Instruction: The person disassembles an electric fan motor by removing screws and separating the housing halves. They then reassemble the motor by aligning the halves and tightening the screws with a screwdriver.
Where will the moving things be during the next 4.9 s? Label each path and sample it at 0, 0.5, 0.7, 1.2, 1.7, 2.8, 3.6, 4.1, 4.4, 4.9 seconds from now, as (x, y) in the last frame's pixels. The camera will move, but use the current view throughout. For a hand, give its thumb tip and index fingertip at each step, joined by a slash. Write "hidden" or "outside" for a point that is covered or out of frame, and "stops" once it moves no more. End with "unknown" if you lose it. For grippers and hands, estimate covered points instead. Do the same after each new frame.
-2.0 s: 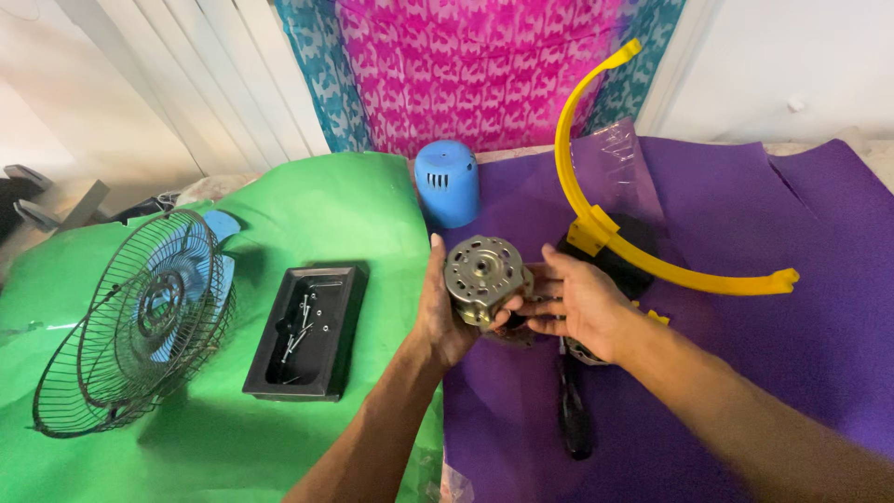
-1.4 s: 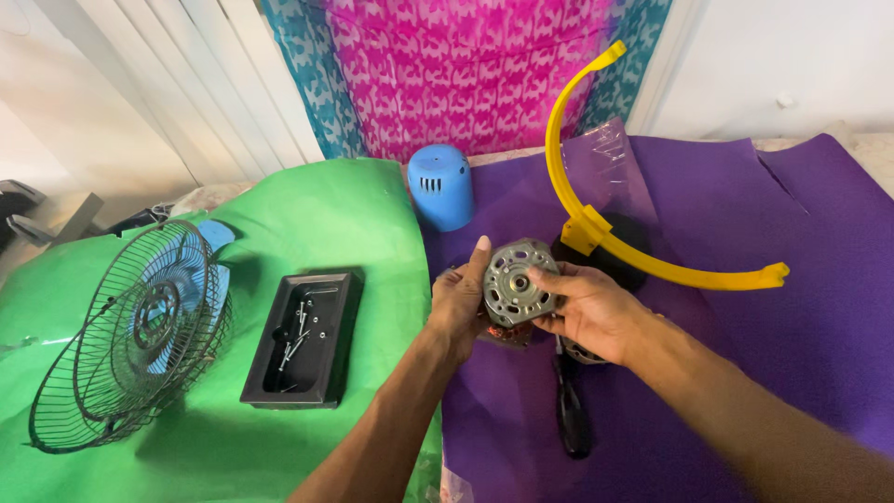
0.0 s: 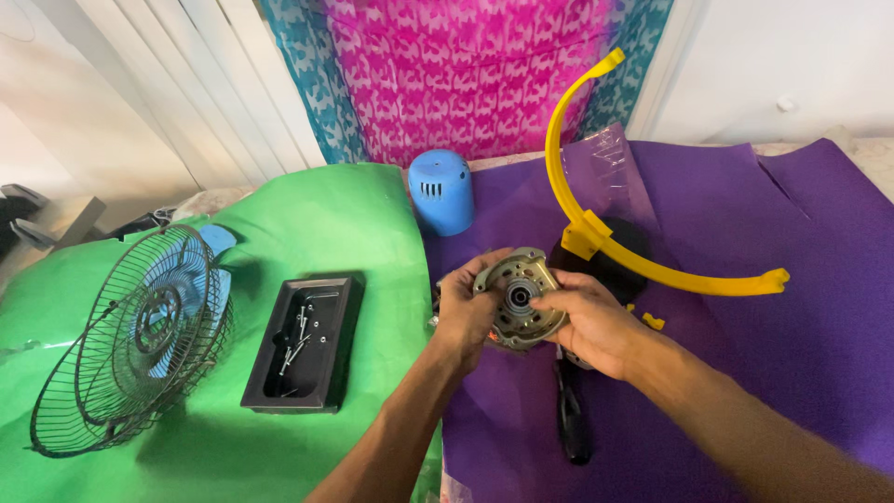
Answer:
round perforated metal motor end cover: (520, 298) (535, 306) (536, 314) (529, 296) (504, 294) (523, 313) (520, 285) (521, 293) (515, 295) (460, 300)
metal motor housing half with bearing: (577, 358) (577, 358) (577, 358) (577, 358) (577, 358) (577, 358) (577, 358) (577, 358) (577, 358) (594, 341)
left hand: (508, 279)/(517, 255) (529, 288)/(534, 267) (527, 302)/(530, 286) (507, 265)/(499, 282) (489, 270)/(539, 277) (479, 272)/(497, 285) (502, 283)/(508, 252) (500, 308)/(508, 263) (502, 298)/(507, 267) (434, 306)/(433, 278)
right hand: (532, 298)/(514, 283) (535, 301)/(529, 287) (534, 312)/(526, 295) (515, 301)/(520, 260) (496, 301)/(499, 251) (518, 284)/(514, 287) (534, 318)/(521, 255) (536, 293)/(525, 266) (547, 278)/(538, 263) (606, 328)/(606, 300)

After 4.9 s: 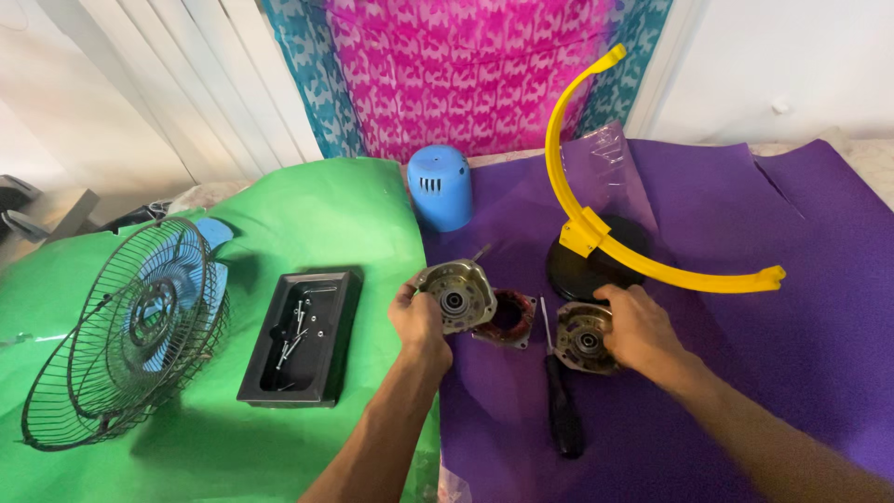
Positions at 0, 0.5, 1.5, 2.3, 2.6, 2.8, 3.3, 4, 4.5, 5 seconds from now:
round perforated metal motor end cover: (455, 296) (431, 295) (451, 297) (511, 335) (506, 343) stops
metal motor housing half with bearing: (588, 338) (582, 281) (605, 274) (605, 274) (605, 274) (605, 274) (605, 274) (605, 274) hidden hidden
square stator with copper windings: (506, 317) (506, 317) (499, 318) (572, 266) (553, 284) (541, 285) (529, 302) (527, 300) (525, 283) (547, 269)
left hand: (429, 301)/(428, 273) (407, 304)/(410, 280) (422, 290)/(422, 286) (498, 304)/(474, 280) (524, 266)/(533, 281) (518, 272)/(521, 275) (527, 290)/(508, 283) (515, 289)/(500, 277) (520, 286)/(492, 239) (526, 279)/(521, 272)
right hand: (600, 325)/(600, 298) (605, 296)/(612, 287) (498, 349)/(507, 284) (605, 246)/(557, 264) (585, 254)/(538, 284) (584, 242)/(529, 298) (543, 281)/(543, 262) (571, 252)/(561, 250) (524, 315)/(545, 245) (527, 300)/(561, 241)

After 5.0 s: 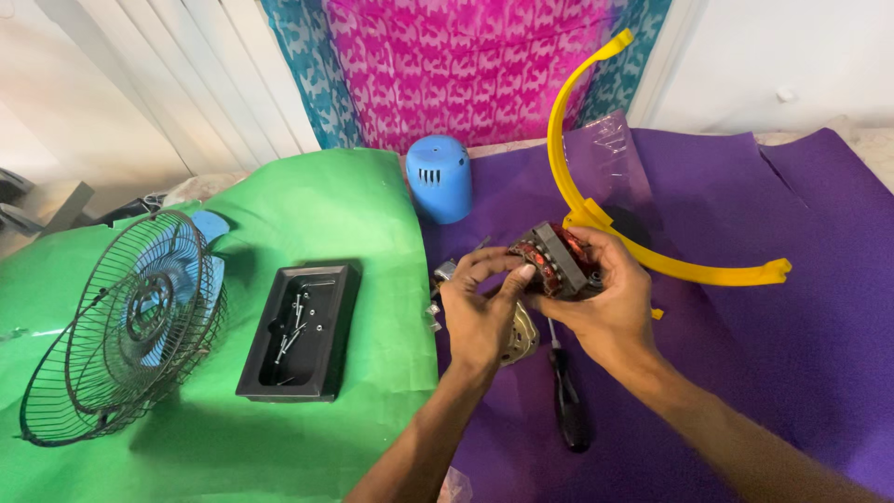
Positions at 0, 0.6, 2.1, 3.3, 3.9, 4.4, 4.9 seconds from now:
square stator with copper windings: (555, 261) (563, 259) (551, 261) (558, 263) (543, 276) (538, 277) (539, 267)
left hand: (529, 271)/(523, 264) (529, 260)/(529, 257) (508, 242)/(501, 242) (464, 252)/(478, 271) (524, 268)/(519, 254) (540, 282)/(480, 236) (556, 300)/(487, 202)
right hand: (530, 293)/(565, 232) (536, 287)/(576, 229) (542, 289)/(563, 231) (562, 275)/(566, 244) (564, 281)/(555, 241) (578, 259)/(563, 262) (574, 260)/(552, 263)

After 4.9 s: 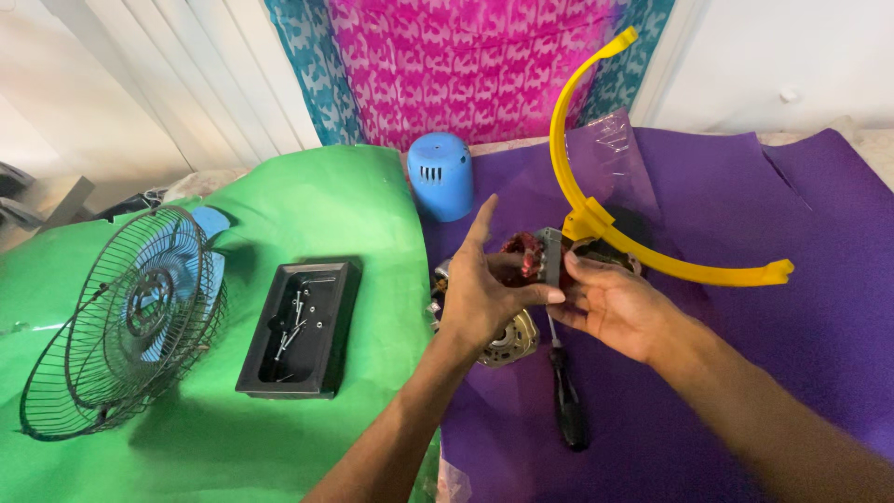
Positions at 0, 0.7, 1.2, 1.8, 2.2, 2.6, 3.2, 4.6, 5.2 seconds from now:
square stator with copper windings: (539, 264) (538, 281) (509, 305) (510, 314) (509, 290) (493, 272) (516, 280) (524, 306) (516, 313)
left hand: (556, 297)/(488, 199) (487, 331)/(482, 307) (475, 331)/(481, 314) (472, 313)/(477, 306) (474, 253)/(482, 273) (475, 270)/(485, 267) (495, 275)/(541, 278) (485, 322)/(484, 316) (488, 323)/(486, 319)
right hand: (574, 258)/(552, 261) (545, 289)/(541, 281) (534, 333)/(515, 309) (539, 342)/(520, 322) (536, 320)/(521, 295) (536, 299)/(548, 249) (501, 327)/(518, 254) (530, 340)/(521, 278) (524, 342)/(515, 283)

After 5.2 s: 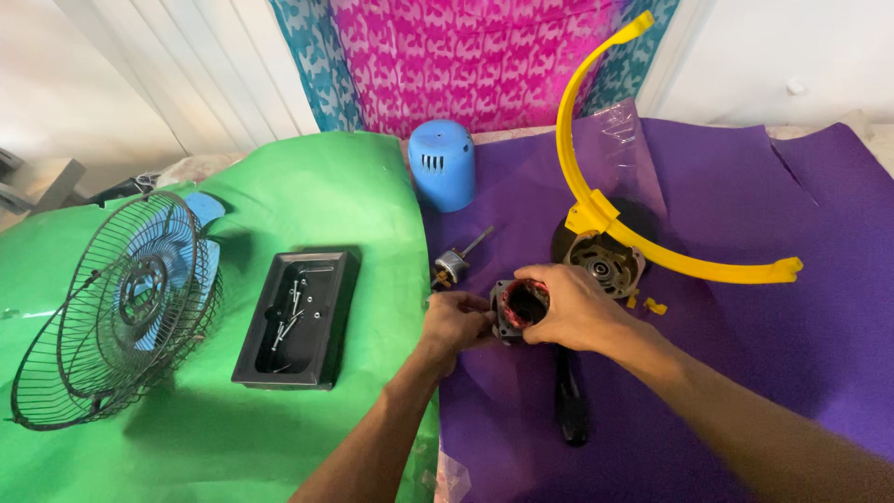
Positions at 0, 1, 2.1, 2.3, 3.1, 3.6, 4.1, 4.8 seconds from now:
square stator with copper windings: (522, 307) (528, 306) (535, 305) (540, 322) stops
rotor with steel shaft: (453, 264) (453, 264) (453, 260) (491, 257) (531, 281) (541, 260) (540, 266) (533, 289)
left hand: (490, 316)/(489, 312) (513, 295)/(499, 279) (468, 282)/(463, 259) (504, 271)/(495, 235) (511, 253)/(532, 289) (548, 274)/(542, 239) (535, 257)/(536, 251) (494, 263)/(503, 251)
right hand: (528, 336)/(520, 276) (539, 304)/(540, 276) (544, 291)/(547, 271) (542, 268)/(542, 250) (560, 252)/(553, 252) (568, 238)/(563, 257) (569, 248)/(560, 250) (536, 276)/(534, 267)

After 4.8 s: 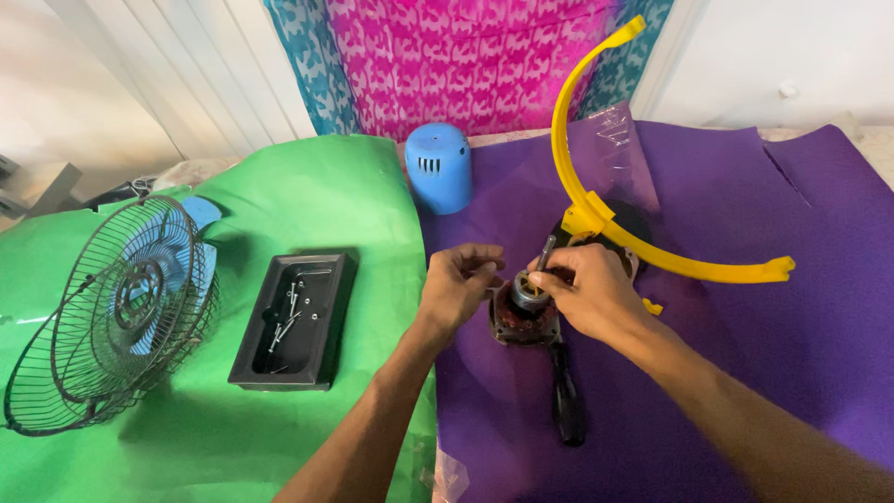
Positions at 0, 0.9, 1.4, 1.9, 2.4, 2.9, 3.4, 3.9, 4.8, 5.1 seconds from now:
left hand: (491, 266)/(499, 254) (534, 291)/(533, 265) (537, 292)/(533, 280) (537, 292)/(530, 279) (540, 296)/(531, 275) (537, 301)/(527, 261) (537, 306)/(528, 281) (542, 355)/(513, 262) (523, 336)/(523, 272) (517, 346)/(532, 269)
right hand: (532, 279)/(531, 270) (540, 297)/(538, 283) (526, 275)/(529, 259) (528, 282)/(524, 264) (527, 284)/(525, 264) (525, 293)/(534, 271) (527, 288)/(525, 273) (524, 332)/(540, 266) (517, 326)/(540, 278) (511, 326)/(541, 281)

